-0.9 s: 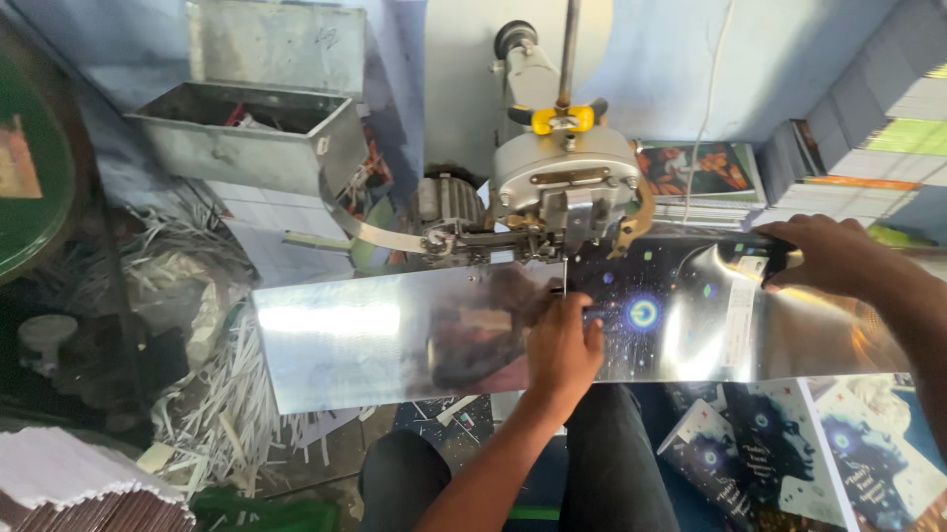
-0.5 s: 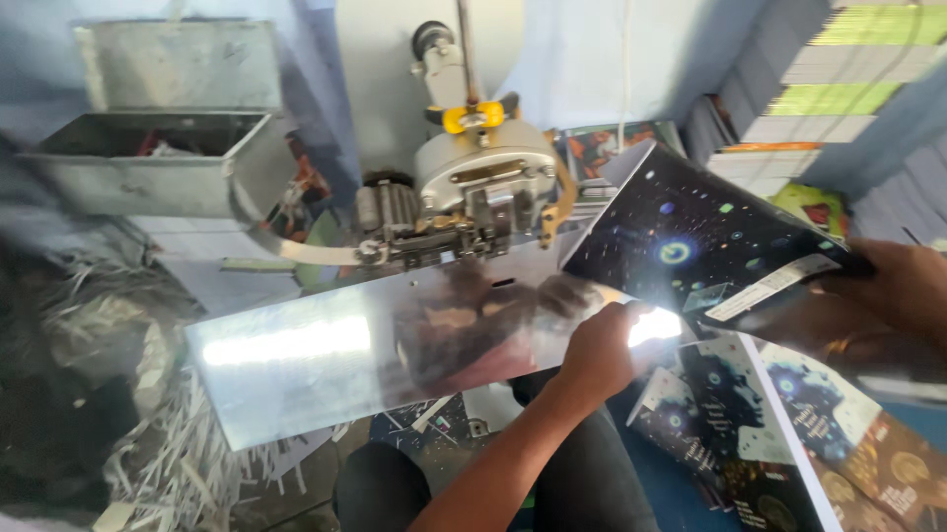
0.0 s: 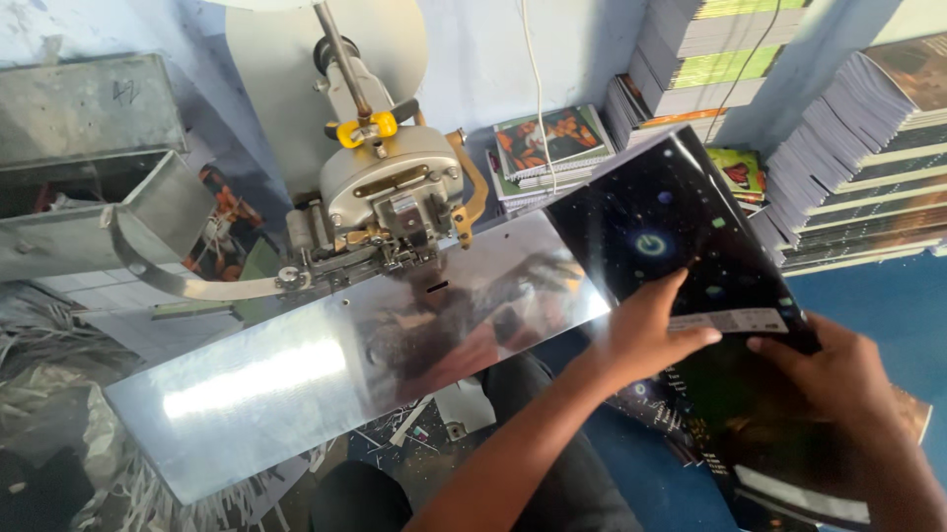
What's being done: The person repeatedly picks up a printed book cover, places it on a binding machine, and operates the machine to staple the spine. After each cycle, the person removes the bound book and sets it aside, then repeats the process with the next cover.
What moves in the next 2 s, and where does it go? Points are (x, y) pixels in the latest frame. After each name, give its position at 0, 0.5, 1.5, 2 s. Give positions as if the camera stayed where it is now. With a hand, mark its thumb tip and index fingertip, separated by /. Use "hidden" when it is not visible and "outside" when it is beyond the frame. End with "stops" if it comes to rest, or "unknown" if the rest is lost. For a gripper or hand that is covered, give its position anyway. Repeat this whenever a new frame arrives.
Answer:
dark glossy book with space-themed cover: (725, 325) (715, 405) (797, 415) (741, 421)
left hand: (717, 333)/(685, 265) (539, 299)/(529, 277) (512, 302)/(505, 284) (511, 297)/(506, 284)
right hand: (757, 344)/(772, 326) (748, 435)/(766, 431) (814, 440)/(839, 436) (764, 450)/(783, 442)

